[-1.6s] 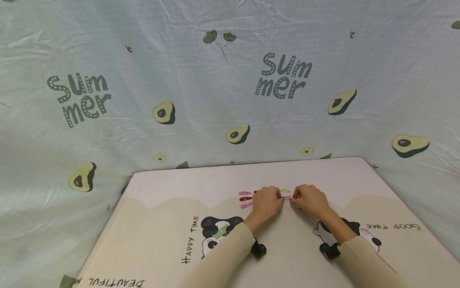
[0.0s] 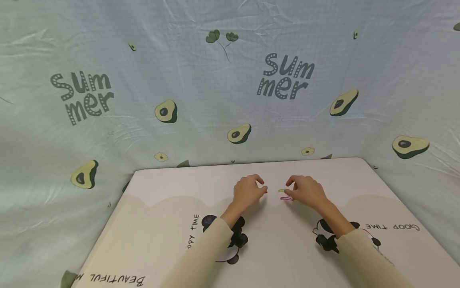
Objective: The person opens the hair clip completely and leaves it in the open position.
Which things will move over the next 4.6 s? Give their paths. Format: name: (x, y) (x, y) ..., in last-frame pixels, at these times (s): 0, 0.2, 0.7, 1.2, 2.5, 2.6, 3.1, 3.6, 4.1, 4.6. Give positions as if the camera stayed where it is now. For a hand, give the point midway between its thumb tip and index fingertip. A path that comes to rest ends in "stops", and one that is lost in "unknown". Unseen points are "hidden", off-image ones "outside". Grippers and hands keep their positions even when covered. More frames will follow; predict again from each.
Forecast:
dark red snap hair clip: (265, 192) (265, 192) (265, 192) (260, 192) (262, 186) (262, 187) (263, 194) (260, 199) (258, 201) (256, 202)
left hand: (261, 185) (251, 184) (244, 190) (253, 191) (253, 186) (254, 187) (253, 195) (252, 199) (251, 203) (250, 205)
right hand: (283, 190) (275, 191) (264, 190) (264, 191) (266, 187) (267, 188) (268, 194) (266, 200) (264, 205) (263, 205)

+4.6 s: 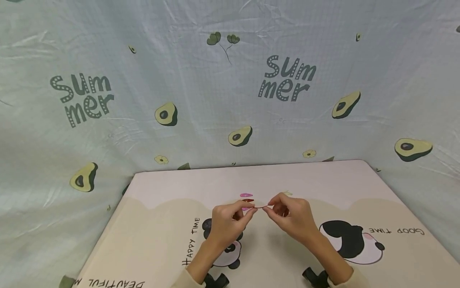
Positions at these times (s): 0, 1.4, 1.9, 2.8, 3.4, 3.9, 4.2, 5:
dark red snap hair clip: (259, 208) (258, 211) (259, 210) (257, 211) (258, 209) (275, 202) (286, 203) (290, 211)
left hand: (252, 209) (251, 211) (251, 211) (250, 213) (251, 211) (267, 204) (278, 203) (280, 211)
right hand: (265, 209) (265, 215) (264, 215) (263, 216) (264, 214) (280, 206) (291, 206) (293, 215)

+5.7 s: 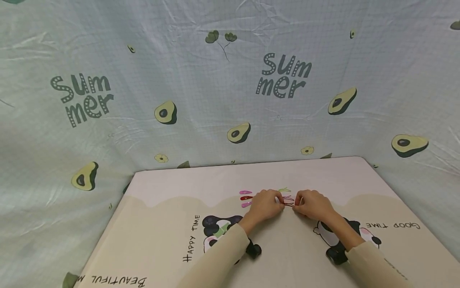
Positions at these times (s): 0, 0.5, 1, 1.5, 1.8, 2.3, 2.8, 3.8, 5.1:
pink snap hair clip: (246, 192) (246, 192) (246, 192) (246, 192) (246, 192) (245, 192) (246, 193) (251, 190) (255, 202)
left hand: (280, 204) (261, 193) (238, 186) (237, 190) (238, 191) (239, 191) (238, 192) (242, 189) (247, 203)
right hand: (292, 208) (285, 195) (263, 186) (250, 189) (248, 190) (248, 192) (248, 193) (255, 191) (259, 204)

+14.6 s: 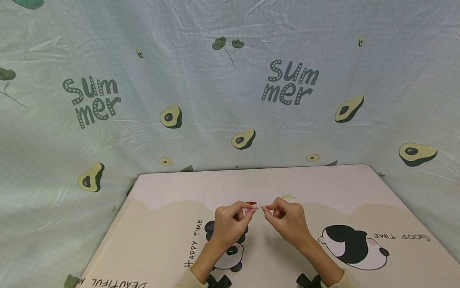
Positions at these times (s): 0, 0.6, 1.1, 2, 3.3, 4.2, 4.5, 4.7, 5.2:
pink snap hair clip: (259, 208) (260, 208) (259, 208) (261, 204) (271, 196) (271, 198) (270, 198) (270, 198) hidden
left hand: (251, 211) (251, 210) (251, 210) (252, 207) (262, 196) (260, 199) (258, 196) (251, 195) (242, 201)
right hand: (263, 211) (263, 212) (263, 213) (265, 209) (274, 200) (275, 201) (277, 198) (273, 197) (256, 199)

